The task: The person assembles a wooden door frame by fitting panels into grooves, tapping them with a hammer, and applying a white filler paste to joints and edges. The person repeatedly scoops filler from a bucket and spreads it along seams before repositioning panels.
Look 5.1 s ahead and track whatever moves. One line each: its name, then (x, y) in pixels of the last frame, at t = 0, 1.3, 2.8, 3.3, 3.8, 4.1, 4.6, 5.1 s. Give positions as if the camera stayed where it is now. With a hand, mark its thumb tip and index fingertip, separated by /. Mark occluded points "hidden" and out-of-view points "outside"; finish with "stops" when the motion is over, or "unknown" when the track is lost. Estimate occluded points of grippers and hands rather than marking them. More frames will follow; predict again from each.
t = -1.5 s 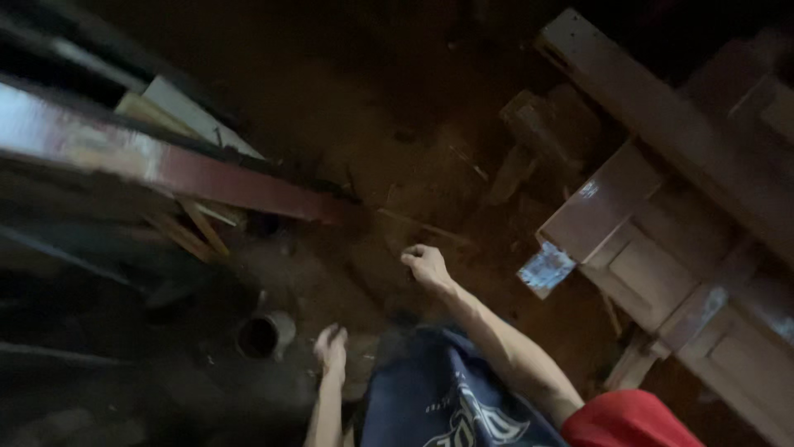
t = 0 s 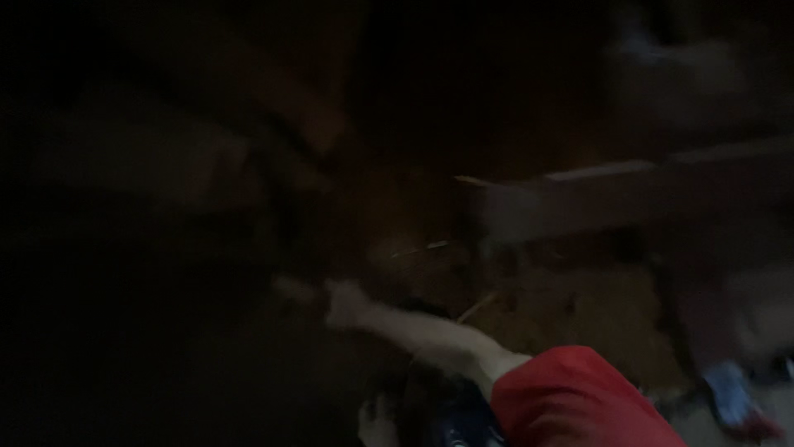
short red-brown board with tenons: hidden (539, 212) (476, 130) stops
axe with wooden handle: hidden (660, 0) outside outside stops
left hand: (390, 369)/(390, 371) (529, 170)/(506, 196) (531, 73)/(517, 70) (529, 23)/(520, 25) outside outside outside outside
right hand: (323, 316)/(327, 290) (633, 141)/(617, 138) (601, 16)/(602, 7) outside outside outside outside outside

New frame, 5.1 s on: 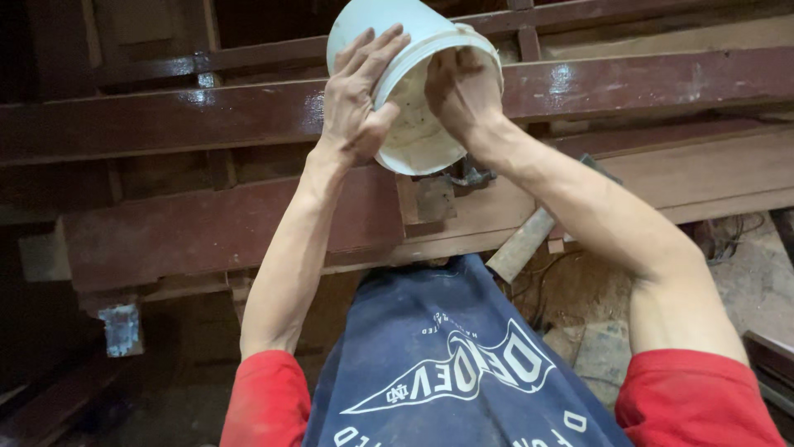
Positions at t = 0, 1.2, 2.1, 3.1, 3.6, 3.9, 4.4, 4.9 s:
large white plastic bucket: (414, 79) (416, 80) (343, 143) stops
thin paste spreader stick: hidden hidden (439, 218) (405, 234) (421, 269) (431, 260) (466, 270) (457, 258)
left hand: (384, 105)/(404, 36) (378, 120)/(393, 53) (360, 182)/(322, 163) (368, 258)/(382, 190) (364, 281)/(383, 219) (356, 284)/(381, 218) (353, 282)/(380, 219) (331, 284)/(360, 222)
right hand: (441, 77)/(444, 49) (393, 130)/(392, 126) (462, 241)/(454, 227) (416, 255)/(418, 239) (440, 284)/(436, 271) (442, 278)/(439, 264) (462, 284)/(465, 271) (455, 277)/(458, 266)

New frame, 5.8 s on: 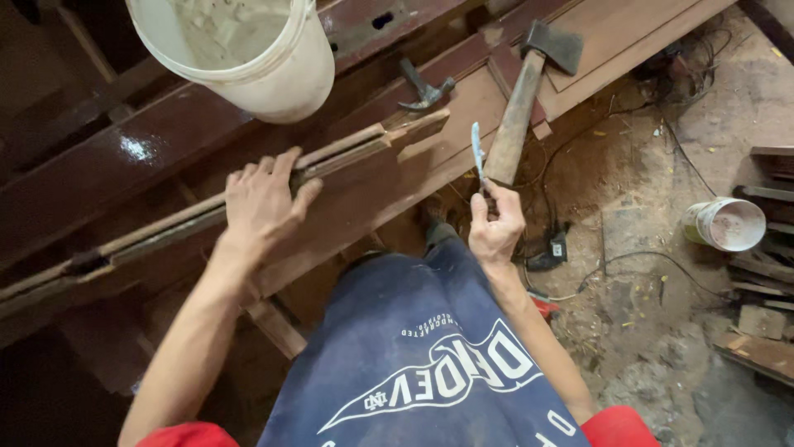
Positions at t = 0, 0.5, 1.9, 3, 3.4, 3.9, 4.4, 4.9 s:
short red-brown board with tenons: (186, 223) (221, 259) (237, 244) (237, 244) (237, 244) (237, 244) (226, 249) (224, 253)
large white plastic bucket: (236, 45) (236, 45) (327, 22) (347, 24) (247, 55) (228, 56) stops
thin paste spreader stick: (479, 164) (448, 163) hidden (365, 76) (454, 153) (439, 202) (415, 194) (412, 183)
left hand: (322, 190)/(298, 158) (333, 172)/(298, 176) (345, 97)/(310, 19) (311, 88)/(281, 9) (180, 33)/(152, 33) (316, 141)/(287, 119) (365, 172)/(333, 144) (359, 167)/(326, 143)
right hand: (477, 196)/(487, 183) (454, 190)/(458, 175) (389, 53)/(385, 34) (371, 75)/(369, 70) (477, 178)/(470, 160) (453, 233)/(452, 212) (429, 219)/(421, 203) (428, 203)/(420, 189)

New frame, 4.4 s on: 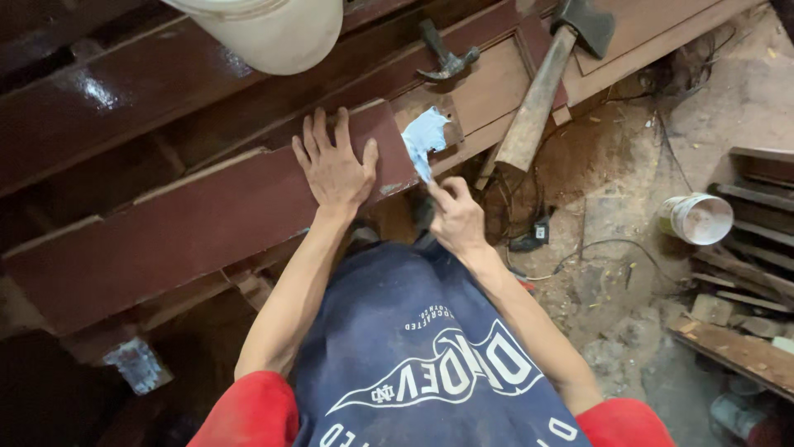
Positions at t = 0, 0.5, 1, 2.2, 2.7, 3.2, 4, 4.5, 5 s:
short red-brown board with tenons: (213, 219) (211, 223) (210, 222) (225, 208) (226, 224) (162, 235) (184, 271) (177, 222) (186, 213)
large white plastic bucket: (267, 17) (267, 17) (267, 17) (267, 17) (267, 17) (267, 17) (267, 17) (267, 17) outside
thin paste spreader stick: (426, 174) (423, 162) (465, 128) (272, 111) (274, 120) (265, 124) (571, 79) (469, 24) outside
left hand: (374, 145)/(341, 111) (367, 139)/(333, 109) (367, 140)/(332, 111) (199, 252)/(203, 279) (164, 251)/(192, 268) (81, 298)/(96, 277) (254, 160)/(207, 182) (272, 143)/(240, 131) (262, 14)/outside
right hand: (437, 201)/(431, 185) (438, 185)/(431, 170) (473, 163)/(470, 144) (291, 131)/(303, 110) (290, 174)/(297, 124) (277, 189)/(295, 147) (534, 85)/(532, 97) (476, 74)/(477, 39) outside

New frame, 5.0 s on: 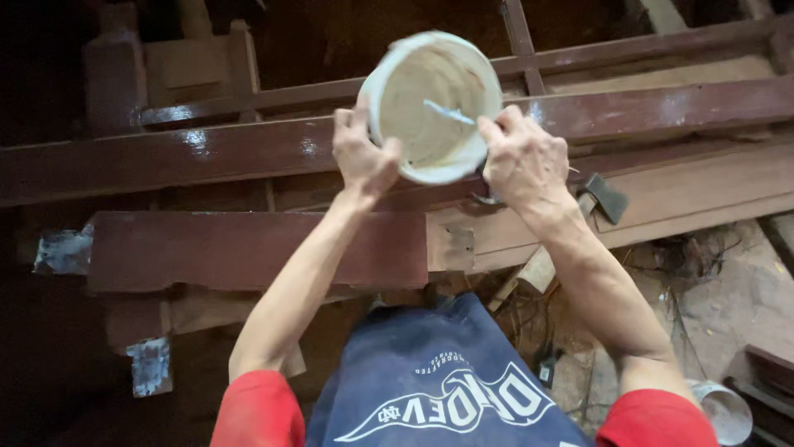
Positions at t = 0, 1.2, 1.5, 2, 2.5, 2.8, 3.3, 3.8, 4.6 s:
large white plastic bucket: (431, 107) (479, 133) (485, 141) (461, 127) (396, 144) (397, 127) stops
thin paste spreader stick: (459, 117) hidden hidden (485, 150) (460, 264) (471, 269) (453, 288) (450, 267) (469, 256)
left hand: (388, 139)/(366, 83) (428, 156)/(444, 105) (433, 167)/(450, 117) (405, 130)/(402, 85) (338, 106)/(320, 96) (399, 230)/(385, 201) (405, 249)/(394, 214) (377, 299)/(393, 233) (350, 296)/(380, 234)
right hand: (496, 142)/(484, 125) (447, 162)/(457, 162) (434, 162)/(442, 165) (502, 185)/(497, 175) (473, 299)/(471, 280) (472, 298)/(476, 283) (460, 310)/(460, 295) (463, 284)/(457, 274) (468, 285)/(470, 271)

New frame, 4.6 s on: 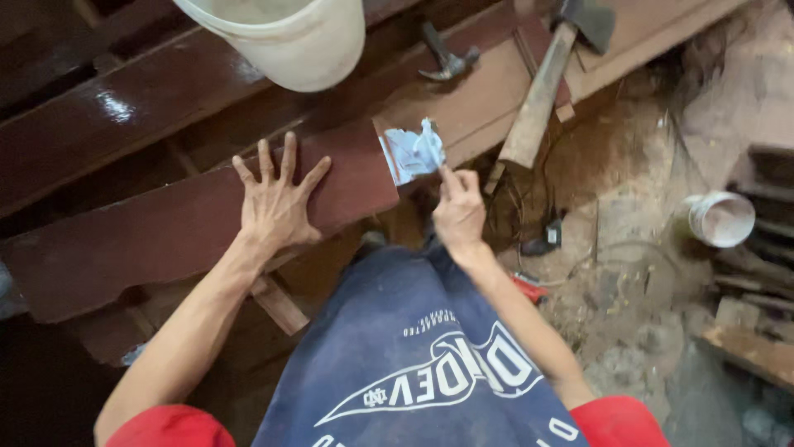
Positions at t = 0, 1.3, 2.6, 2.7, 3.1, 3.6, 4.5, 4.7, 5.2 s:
short red-brown board with tenons: (198, 223) (257, 218) (256, 215) (251, 213) (227, 228) (204, 259) (220, 247) (226, 249) (238, 244)
thin paste spreader stick: (437, 151) (481, 137) (478, 166) (440, 172) (477, 153) outside hidden hidden outside
left hand: (320, 239)/(327, 159) (332, 152)/(299, 151) (344, 153)/(325, 138) (345, 153)/(326, 138) (344, 153)/(325, 138) (338, 156)/(316, 142) (330, 169)/(302, 150) (307, 192)/(270, 162) (314, 197)/(267, 180)
right hand: (445, 185)/(443, 168) (488, 177)/(486, 160) (477, 201)/(477, 184) (462, 195)/(457, 177) (480, 171)/(480, 165) outside outside outside outside

